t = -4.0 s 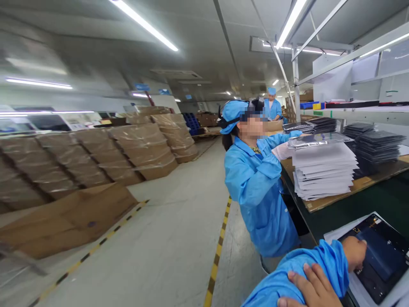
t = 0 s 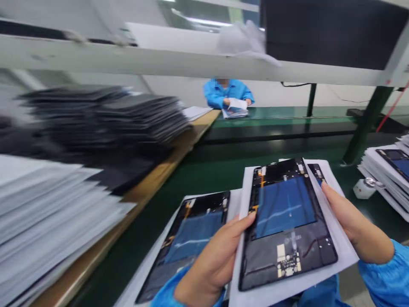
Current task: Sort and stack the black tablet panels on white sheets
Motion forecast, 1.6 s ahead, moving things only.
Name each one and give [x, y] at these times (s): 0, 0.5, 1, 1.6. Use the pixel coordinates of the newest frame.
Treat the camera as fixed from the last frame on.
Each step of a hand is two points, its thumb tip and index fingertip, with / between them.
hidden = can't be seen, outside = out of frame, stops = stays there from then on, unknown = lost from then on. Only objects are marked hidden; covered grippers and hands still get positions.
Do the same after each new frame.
black tablet panel with blue film: [286, 222] [275, 230] [240, 257] [205, 268]
white protective sheet: [291, 232] [278, 235] [243, 259] [209, 270]
left hand: [262, 218]/[267, 211] [245, 225]/[254, 220] [193, 245]/[213, 247] [140, 275]/[164, 277]

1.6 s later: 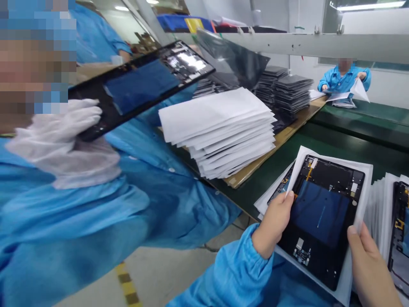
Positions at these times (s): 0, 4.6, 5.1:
black tablet panel with blue film: [321, 218] outside outside
white protective sheet: [323, 222] outside outside
right hand: [351, 225]/[355, 219] outside outside

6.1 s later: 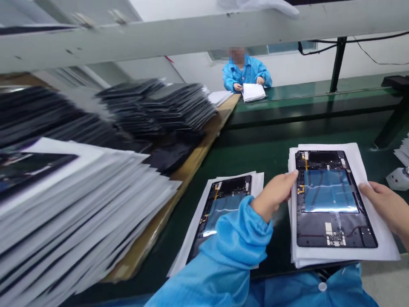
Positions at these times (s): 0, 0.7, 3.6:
left hand: [298, 170]/[295, 187] [298, 185]/[300, 190] [302, 189]/[300, 200]
right hand: [361, 184]/[360, 186] [364, 177]/[361, 174] unknown

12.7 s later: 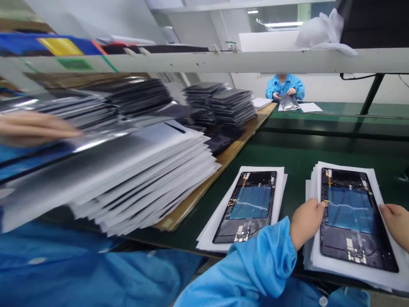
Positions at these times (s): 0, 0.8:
white protective sheet: [355, 222] [323, 231]
right hand: [379, 206]/[380, 213] [352, 217]/[349, 214]

